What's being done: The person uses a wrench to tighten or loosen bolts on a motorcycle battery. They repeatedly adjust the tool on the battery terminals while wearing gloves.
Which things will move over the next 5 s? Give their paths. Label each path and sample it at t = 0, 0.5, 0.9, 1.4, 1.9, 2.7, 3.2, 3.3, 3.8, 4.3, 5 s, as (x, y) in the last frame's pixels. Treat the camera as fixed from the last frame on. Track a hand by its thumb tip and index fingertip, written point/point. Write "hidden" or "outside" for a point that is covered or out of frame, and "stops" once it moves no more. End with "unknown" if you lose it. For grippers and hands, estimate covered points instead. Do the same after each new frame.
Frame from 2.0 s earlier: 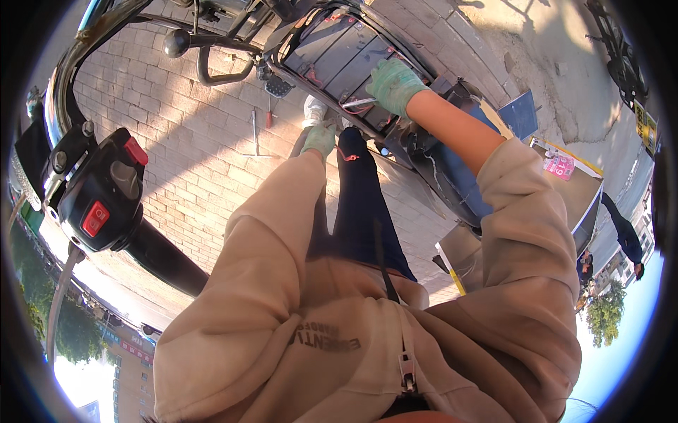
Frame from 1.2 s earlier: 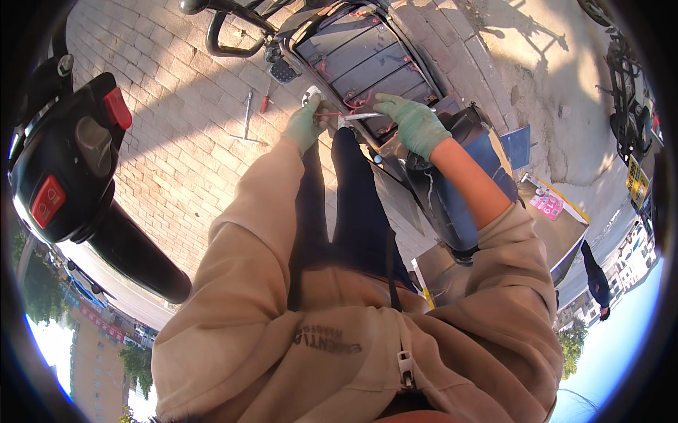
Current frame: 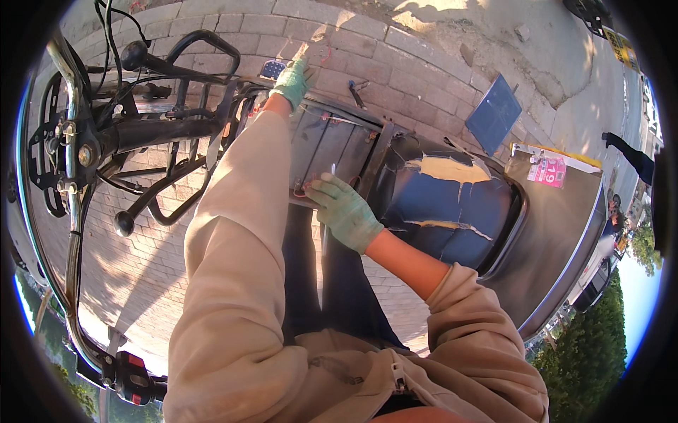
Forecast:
silver T-handle socket wrench: (332, 180) (316, 182) (310, 191) (301, 230) (320, 226) (331, 207) (324, 203) (308, 200) (307, 189) (304, 191) (316, 199)
short red battery jumper wire: (324, 53) (304, 48) (304, 48) hidden hidden hidden hidden hidden hidden hidden hidden
left hand: (304, 55)/(307, 60) (290, 179)/(293, 178) (302, 185)/(304, 184) (323, 187)/(326, 193) (318, 190)/(325, 194) (310, 191)/(311, 178) (317, 188)/(315, 174) (313, 185)/(316, 173) (314, 186)/(316, 180) stops
right hand: (322, 210)/(315, 203) (319, 215)/(310, 207) (318, 215)/(313, 209) (322, 233)/(304, 224) (314, 218)/(304, 186) (326, 217)/(334, 209) (326, 222)/(315, 217) (321, 225)/(305, 220) (317, 220)/(297, 211) (310, 215)/(303, 209) (315, 213)/(311, 188)

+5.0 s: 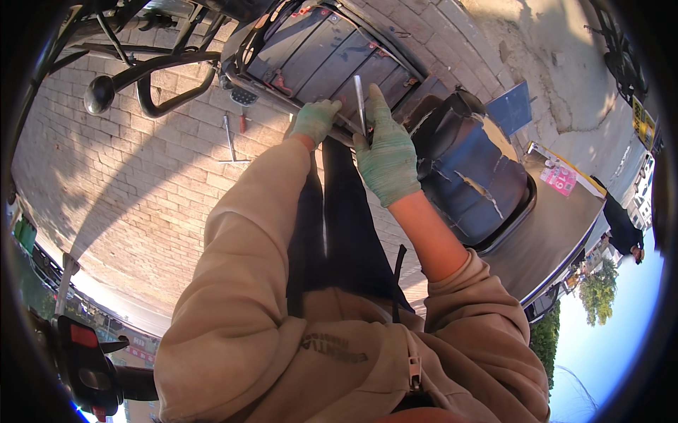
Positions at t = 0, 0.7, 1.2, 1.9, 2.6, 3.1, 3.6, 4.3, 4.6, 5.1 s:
silver T-handle socket wrench: (363, 118) (352, 129) (355, 112) (379, 132) (357, 111) (365, 131) (338, 100) (331, 110) (366, 126) (381, 129)
right hand: (356, 135)/(361, 105) (361, 137)/(353, 124) (362, 130)/(348, 105) (385, 141)/(379, 137) (367, 145)/(355, 128) (358, 146)/(341, 135) (354, 138)/(342, 114) (349, 149)/(334, 138) (359, 141)/(348, 128) (379, 145)/(374, 137)

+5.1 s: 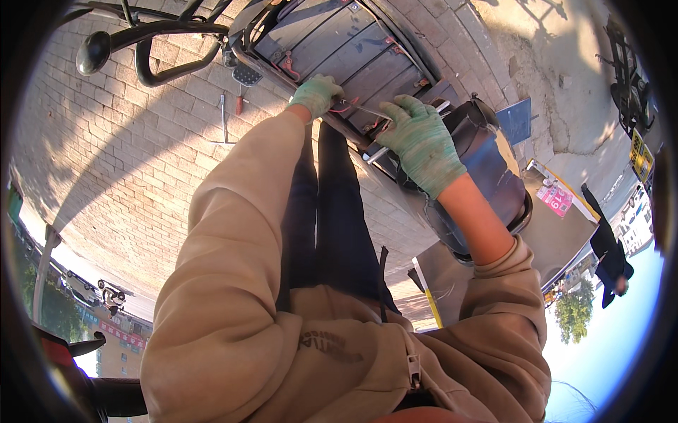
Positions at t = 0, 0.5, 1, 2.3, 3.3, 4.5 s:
silver T-handle socket wrench: (392, 127) (376, 104) (369, 115) (408, 107) (387, 124) (366, 145)
short red battery jumper wire: (340, 107) (341, 108) (341, 111) (331, 106) (324, 107) (345, 111)
left hand: (331, 99)/(341, 96) (332, 99)/(339, 97) (333, 103)/(340, 98) (329, 100)/(331, 93) (322, 92)/(331, 85) (333, 109)/(343, 119)
right hand: (388, 142)/(384, 134) (371, 141)/(360, 124) (366, 131)/(357, 101) (412, 121)/(412, 97) (387, 126)/(391, 110) (360, 152)/(357, 144)

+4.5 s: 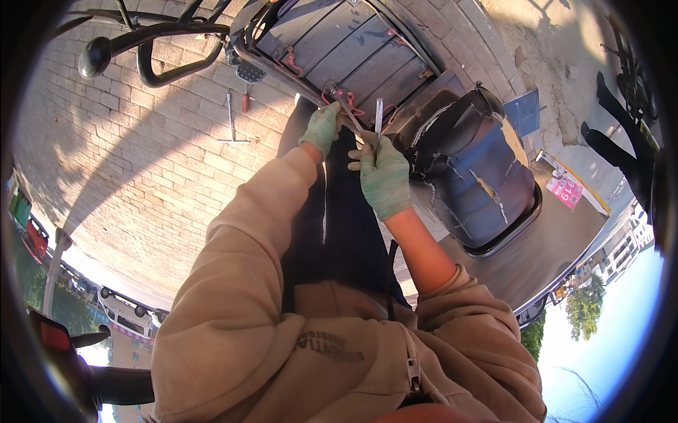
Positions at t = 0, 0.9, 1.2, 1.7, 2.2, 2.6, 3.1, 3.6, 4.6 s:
silver T-handle socket wrench: (371, 137) (356, 153) (364, 154) (366, 155) (377, 131) (383, 138) (366, 123) (313, 138) (360, 109)
short red battery jumper wire: (350, 105) (350, 96) (350, 93) (351, 93) (352, 90) (354, 89) (349, 83) (350, 83) (294, 38)
left hand: (338, 103)/(348, 112) (334, 101)/(344, 112) (337, 100)/(348, 111) (338, 98)/(347, 111) (341, 91)/(348, 101) (345, 91)/(350, 101) (339, 88)/(345, 99) (332, 91)/(337, 103) (337, 88)/(342, 96)
right hand: (364, 144)/(361, 137) (343, 157)/(341, 152) (350, 154)/(347, 148) (357, 148)/(354, 140) (362, 122)/(355, 119) (370, 119)/(364, 115) (347, 117)/(337, 114) (323, 138)/(326, 126) (363, 133)/(357, 119)

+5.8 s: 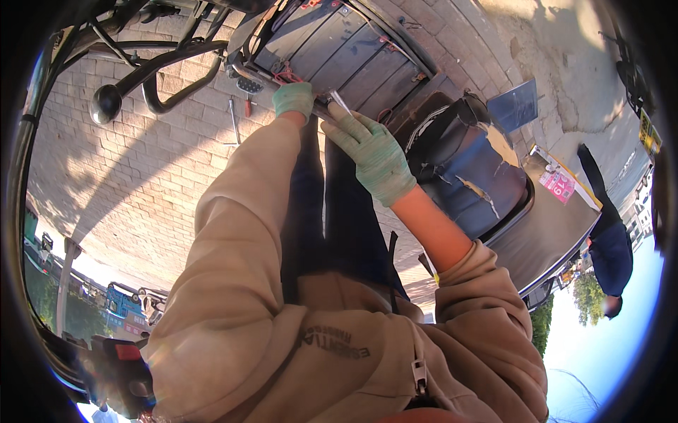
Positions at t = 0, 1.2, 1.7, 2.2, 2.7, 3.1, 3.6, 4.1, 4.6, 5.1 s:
silver T-handle socket wrench: (341, 107) (360, 102) (350, 101) (366, 110) (357, 124) (341, 98) (361, 117) (334, 116) (353, 105) (365, 118)
right hand: (350, 141)/(332, 118) (363, 129)/(349, 123) (364, 132)/(356, 100) (359, 138)/(348, 127) (361, 138)/(347, 124) (355, 133)/(342, 108) (362, 140)/(348, 135) (359, 130)/(343, 115) (351, 128)/(345, 98) (364, 137)/(356, 129)

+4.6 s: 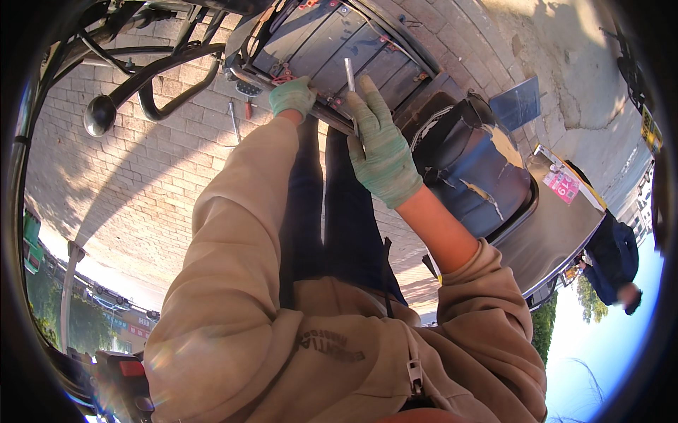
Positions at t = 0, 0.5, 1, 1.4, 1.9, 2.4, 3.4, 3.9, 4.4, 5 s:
silver T-handle socket wrench: (354, 109) (366, 121) (362, 127) (347, 108) (337, 133) (330, 118) (347, 134) (339, 129) (359, 94) (372, 133)
short red battery jumper wire: (283, 78) (283, 78) (283, 78) (283, 78) (283, 78) (283, 78) (301, 84) (302, 75) stops
left hand: (315, 91)/(308, 87) (316, 89)/(309, 87) (317, 90)/(314, 86) (325, 95)/(325, 91) (314, 98)/(314, 92) (317, 89)/(314, 85) (322, 86)/(316, 91) (315, 73)/(312, 83) (325, 85)/(318, 87) (324, 93)/(308, 91)
right hand: (353, 133)/(346, 102) (366, 141)/(358, 133) (361, 136)/(350, 119) (349, 136)/(343, 102) (348, 145)/(330, 134) (353, 140)/(334, 119) (345, 155)/(344, 136) (354, 142)/(343, 126) (356, 121)/(345, 104) (371, 133)/(366, 130)

